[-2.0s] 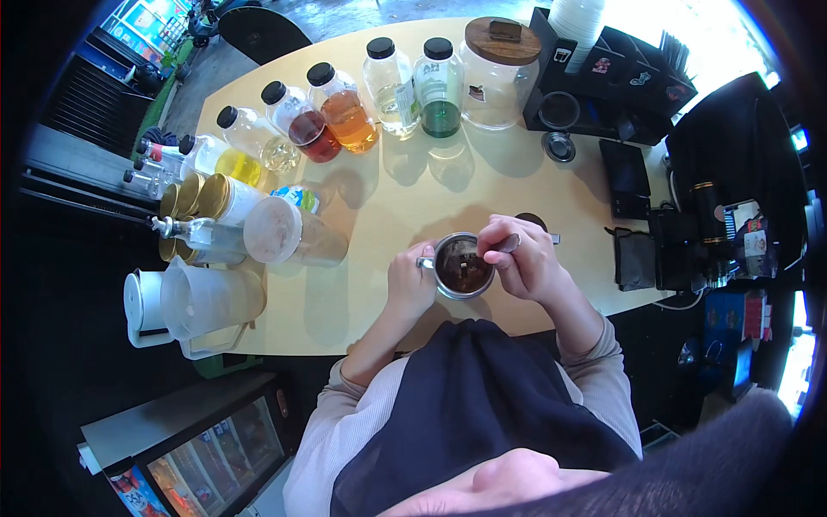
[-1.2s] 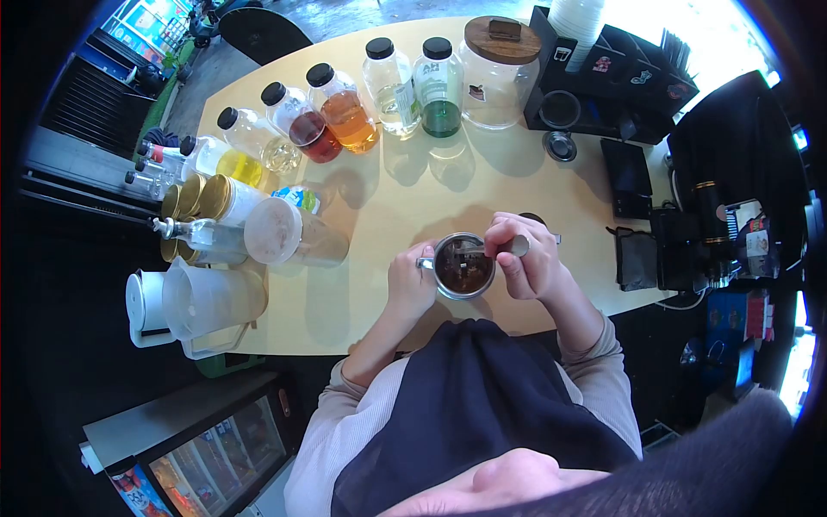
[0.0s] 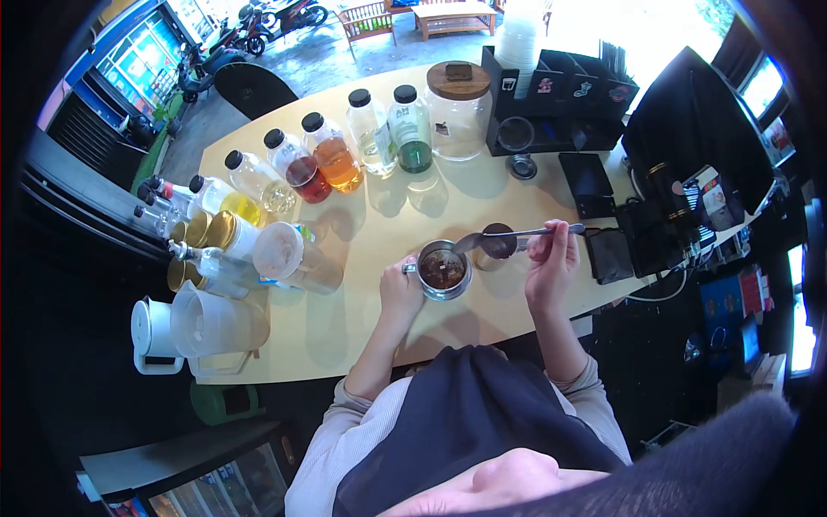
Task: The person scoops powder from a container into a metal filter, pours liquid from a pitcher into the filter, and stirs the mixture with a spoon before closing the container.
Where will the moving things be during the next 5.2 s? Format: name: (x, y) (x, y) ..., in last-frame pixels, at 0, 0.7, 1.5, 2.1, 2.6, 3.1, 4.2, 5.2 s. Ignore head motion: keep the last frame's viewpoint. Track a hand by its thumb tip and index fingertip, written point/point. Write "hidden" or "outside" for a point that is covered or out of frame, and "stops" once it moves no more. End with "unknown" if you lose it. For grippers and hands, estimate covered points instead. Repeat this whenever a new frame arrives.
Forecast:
long metal spoon: (519, 234) (555, 238) (534, 232) stops
small steel pitcher: (498, 244) (498, 244) (498, 244) (498, 244) (495, 244) (510, 225) (489, 227) (490, 221)
right hand: (565, 223)/(545, 222) (553, 261)/(550, 250) (518, 269)/(523, 254) (526, 260)/(531, 245) (515, 238)/(514, 244) (527, 202)/(540, 217) (499, 214)/(526, 213) (500, 209)/(528, 207)

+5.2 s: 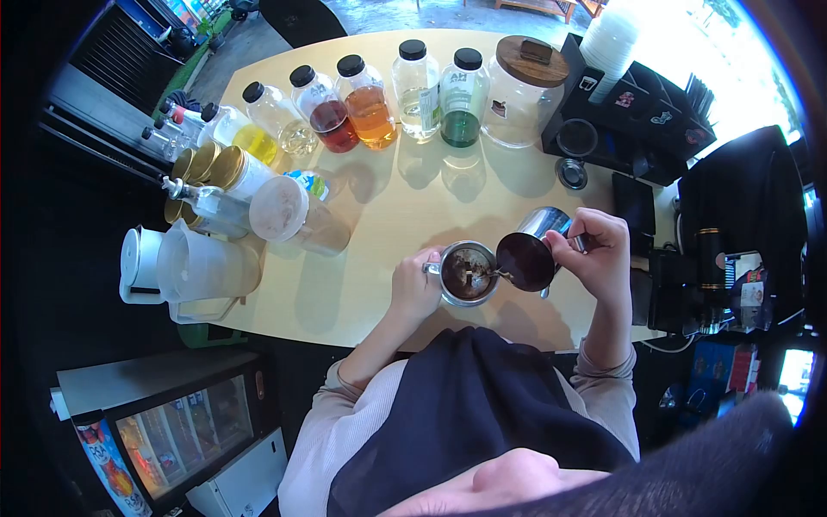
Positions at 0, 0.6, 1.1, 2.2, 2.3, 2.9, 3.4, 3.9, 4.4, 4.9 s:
small steel pitcher: (532, 252) (526, 232) (504, 231) (532, 241) (531, 238) (517, 236) (531, 243) (523, 226) (503, 223) (507, 237)
right hand: (546, 234)/(578, 242) (539, 212)/(570, 221) (518, 209)/(551, 217) (548, 222)/(580, 229) (547, 219)/(579, 226) (532, 217)/(566, 223) (546, 223)/(579, 230) (538, 203)/(571, 212) (518, 201)/(553, 207) (522, 220)/(556, 223)

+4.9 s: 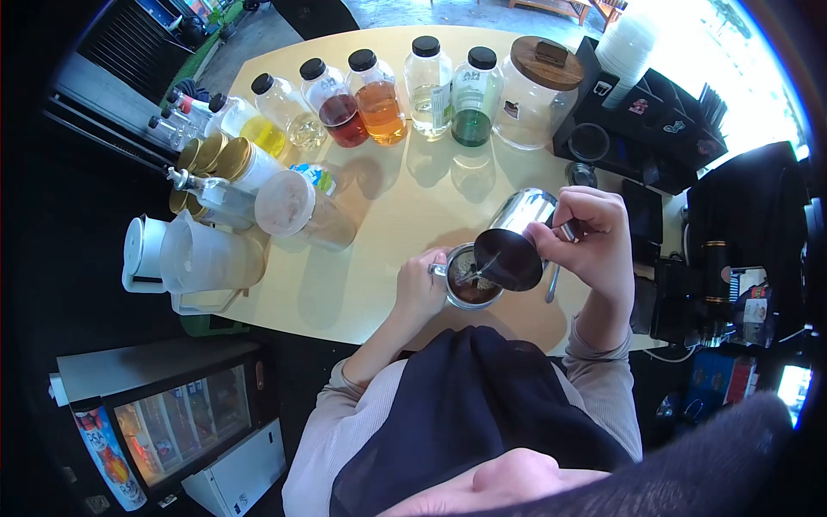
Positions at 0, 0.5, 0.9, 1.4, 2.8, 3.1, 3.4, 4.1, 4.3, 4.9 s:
small steel pitcher: (516, 243) (537, 252) (542, 246) (536, 227) (516, 250) (535, 251) (541, 240) (515, 225) (510, 222) (512, 218)
right hand: (532, 227)/(566, 231) (554, 237)/(584, 242) (560, 229)/(594, 235) (554, 205)/(588, 215) (531, 237)/(562, 236) (550, 237)/(578, 241) (558, 223)/(587, 228) (531, 208)/(563, 211) (526, 207)/(555, 208) (527, 198)/(563, 204)

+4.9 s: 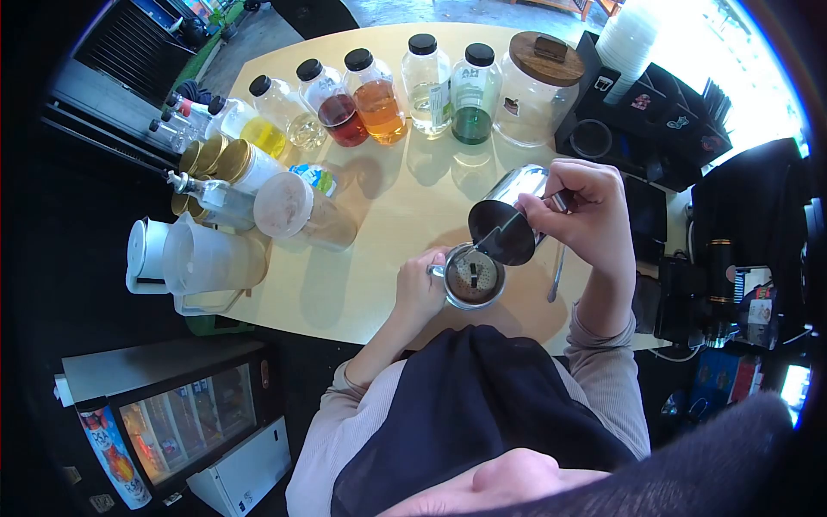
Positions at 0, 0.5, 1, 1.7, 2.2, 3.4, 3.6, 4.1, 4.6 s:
small steel pitcher: (509, 218) (536, 224) (535, 243) (522, 228) (543, 243) (540, 242) (541, 247) (531, 239) (543, 238)
right hand: (524, 198)/(562, 203) (552, 205)/(586, 211) (552, 229)/(585, 233) (536, 209)/(570, 213) (560, 228)/(590, 233) (556, 228)/(590, 231) (558, 232)/(591, 236) (547, 228)/(580, 228) (560, 223)/(591, 228)

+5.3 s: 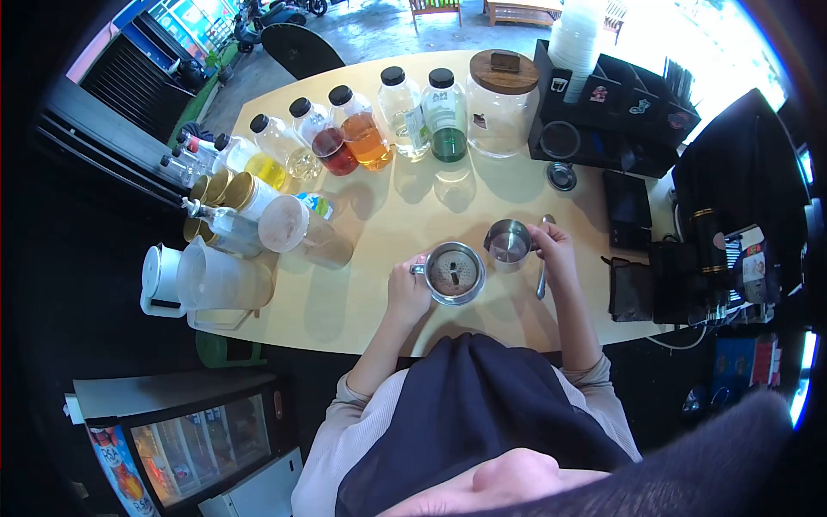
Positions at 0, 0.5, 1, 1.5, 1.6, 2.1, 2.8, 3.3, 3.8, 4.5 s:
long metal spoon: (543, 265) (543, 265) (543, 265) (580, 257) (591, 258) (589, 298) (496, 280) (485, 299) (486, 288) (483, 291)
left hand: (425, 251)/(435, 253) (424, 252)/(432, 257) (428, 251)/(430, 263) (427, 251)/(431, 264) (428, 250)/(432, 264) (430, 248)/(433, 263) (431, 248)/(441, 252) (431, 250)/(441, 251) (426, 277)/(427, 253) (460, 304)/(442, 242)
right hand: (529, 221)/(540, 241) (531, 235)/(535, 250) (547, 265)/(559, 263) (573, 258)/(570, 260) (582, 260)/(576, 260) (572, 292)/(565, 288) (493, 269)/(487, 270) (476, 291)/(484, 284) (488, 285)/(488, 278) (482, 287)/(484, 279)

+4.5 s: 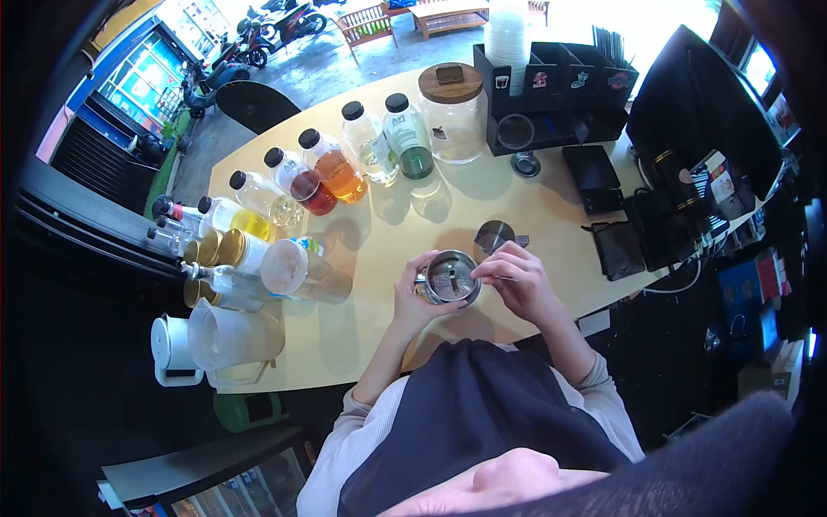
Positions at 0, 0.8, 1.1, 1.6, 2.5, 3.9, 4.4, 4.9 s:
long metal spoon: (482, 275) (488, 275) (486, 278) (481, 280) (547, 249) (528, 241) stops
left hand: (464, 300)/(434, 249) (464, 301)/(450, 252) (462, 301)/(450, 253) (463, 301)/(451, 254) (461, 301)/(449, 252) (461, 289)/(443, 254) (464, 303)/(426, 245) (439, 312)/(392, 265)
right hand: (480, 275)/(480, 267) (483, 278)/(484, 269) (480, 280)/(482, 271) (475, 288)/(479, 279) (552, 256)/(552, 245) (532, 279)/(533, 248) (522, 279)/(541, 246) (463, 325)/(482, 294)

